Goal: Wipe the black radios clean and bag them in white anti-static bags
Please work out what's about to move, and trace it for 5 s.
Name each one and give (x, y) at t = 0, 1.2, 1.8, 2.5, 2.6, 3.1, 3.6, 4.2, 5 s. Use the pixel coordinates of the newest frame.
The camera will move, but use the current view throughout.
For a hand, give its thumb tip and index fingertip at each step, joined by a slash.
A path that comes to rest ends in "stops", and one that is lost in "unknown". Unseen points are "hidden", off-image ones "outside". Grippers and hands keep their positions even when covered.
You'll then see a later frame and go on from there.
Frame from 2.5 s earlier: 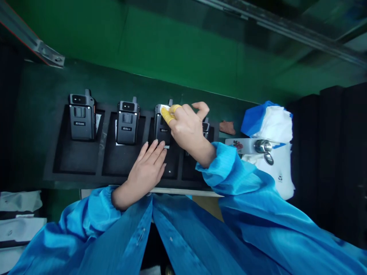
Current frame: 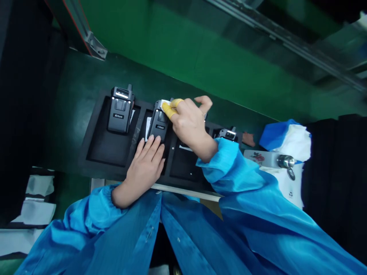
black radio: (120, 111) (120, 111) (120, 111) (120, 111) (120, 111) (120, 111) (120, 111) (120, 111) (114, 101)
small white wipe: (165, 105) (163, 109) (128, 93) (116, 89) (121, 89) (139, 94) (126, 116) (273, 172) (252, 186)
left hand: (162, 158)/(165, 146) (147, 154)/(149, 143) (124, 146)/(124, 133) (123, 146)/(124, 133) (123, 146)/(124, 133) (124, 146)/(125, 132) (123, 145)/(124, 133) (131, 141)/(116, 116) (110, 110)/(103, 110)
right hand: (174, 109)/(165, 111) (174, 116)/(164, 114) (133, 96)/(136, 107) (124, 93)/(127, 104) (129, 95)/(131, 104) (147, 100)/(145, 109) (130, 121)/(131, 127) (271, 179)/(263, 169) (210, 157)/(233, 147)

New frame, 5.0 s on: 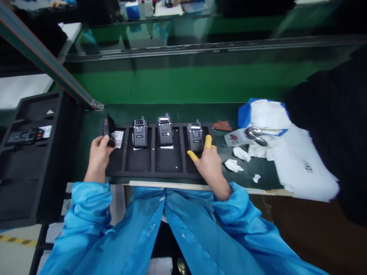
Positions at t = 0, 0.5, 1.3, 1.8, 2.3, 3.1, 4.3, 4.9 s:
black radio: (196, 137) (198, 130) stops
small white wipe: (233, 165) (233, 165) (233, 165) (233, 165) (233, 165) (231, 165) (192, 128) (200, 142)
left hand: (107, 135)/(104, 137) (101, 134)/(115, 132) (145, 145)/(130, 129) (133, 131)/(143, 133) (136, 138)/(133, 134) (191, 161)/(192, 161) (195, 161)/(197, 152) (196, 160)/(197, 154)
right hand: (191, 152)/(207, 138) (210, 137)/(195, 137) (161, 145)/(174, 127) (173, 132)/(163, 134) (172, 137)/(171, 130) (236, 168)/(229, 165) (200, 130)/(193, 135) (209, 144)/(198, 145)

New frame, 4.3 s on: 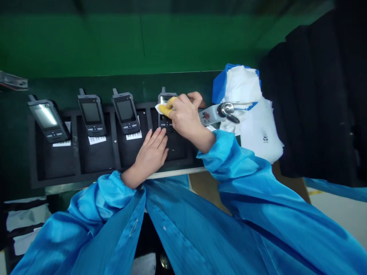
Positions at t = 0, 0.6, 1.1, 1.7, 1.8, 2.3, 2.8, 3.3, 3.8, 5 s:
small white wipe: (159, 108) (170, 125) (125, 102) (114, 104) (116, 110) (121, 105) (110, 119) (99, 131) (88, 129) (93, 140)
left hand: (165, 147)/(168, 137) (165, 147)/(167, 138) (143, 152)/(137, 137) (142, 152)/(135, 138) (142, 152)/(136, 138) (140, 152)/(136, 138) (110, 151)/(113, 143) (108, 150)/(108, 138) (109, 150)/(110, 138) (65, 162)/(72, 152)
right hand: (168, 111)/(162, 116) (180, 125)/(169, 128) (140, 103)/(129, 102) (126, 109)/(124, 114) (127, 114)/(126, 118) (135, 105)/(127, 109) (126, 120)/(116, 122) (110, 126)/(108, 129) (96, 126)/(102, 129) (103, 136)/(104, 140)

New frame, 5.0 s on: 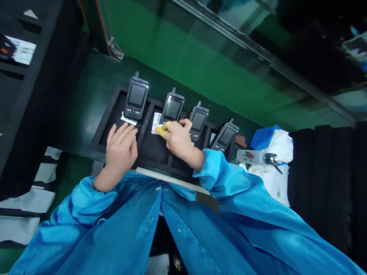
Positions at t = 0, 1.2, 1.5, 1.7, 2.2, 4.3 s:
small white wipe: (158, 128) (128, 84) (127, 84) (136, 85) (127, 123) (258, 184)
white anti-static bag: (274, 187) (274, 187) (274, 187) (274, 187) (274, 187) (281, 185)
left hand: (135, 137)/(141, 130) (130, 135)/(140, 127) (130, 135)/(140, 127) (129, 135)/(140, 128) (118, 137)/(125, 121) (284, 229)/(298, 241)
right hand: (165, 129)/(159, 131) (138, 94)/(135, 101) (137, 94)/(134, 99) (147, 90)/(139, 93) (136, 123)/(132, 125) (298, 185)/(297, 184)

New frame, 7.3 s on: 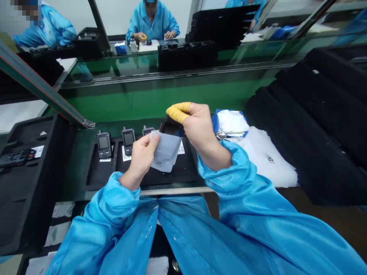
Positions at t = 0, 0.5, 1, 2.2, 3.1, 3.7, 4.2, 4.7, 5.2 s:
black radio: (147, 133) (147, 133) (147, 133) (147, 133) (150, 141) (146, 128) (147, 129) (153, 133) (157, 141)
white anti-static bag: (165, 151) (204, 144) (182, 149) (181, 152) stops
white anti-static bag: (268, 158) (268, 158) (268, 158) (177, 145) (137, 169) (143, 169) (149, 168) (147, 167) (153, 157)
left hand: (161, 133)/(163, 139) (199, 124)/(202, 130) (169, 123)/(176, 126) (171, 139)/(171, 143) (133, 155)/(131, 154) (143, 160)/(139, 157) (148, 159)/(144, 162) (142, 152)/(143, 153) (144, 138)/(148, 139)
right hand: (166, 108)/(167, 111) (253, 112)/(244, 102) (300, 134)/(303, 126) (169, 157)/(166, 158) (142, 129)/(144, 128) (157, 101)/(155, 102) (157, 102)/(157, 102) (159, 110)/(160, 110) (154, 122)/(155, 124)

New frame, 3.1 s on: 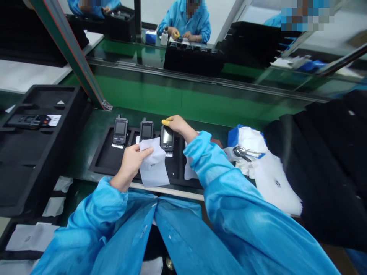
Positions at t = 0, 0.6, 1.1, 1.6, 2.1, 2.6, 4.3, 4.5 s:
black radio: (167, 137) (179, 124) (183, 125) (187, 131) (191, 140) (212, 140) hidden hidden
white anti-static bag: (153, 163) (161, 164) (167, 164) (168, 164) (179, 155) (211, 146) (172, 151) (179, 151)
left hand: (157, 148)/(150, 146) (170, 156)/(161, 151) (173, 156)/(166, 157) (174, 148)/(167, 148) (179, 134)/(177, 135) (223, 127)/(218, 124) (177, 134)/(169, 132) (183, 135)/(172, 124)
right hand: (162, 124)/(163, 123) (203, 99)/(198, 99) (209, 100)/(202, 100) (204, 109)/(204, 109) (197, 121)/(195, 122) (220, 128)/(219, 126) (278, 163)/(277, 158) (301, 162)/(293, 163)

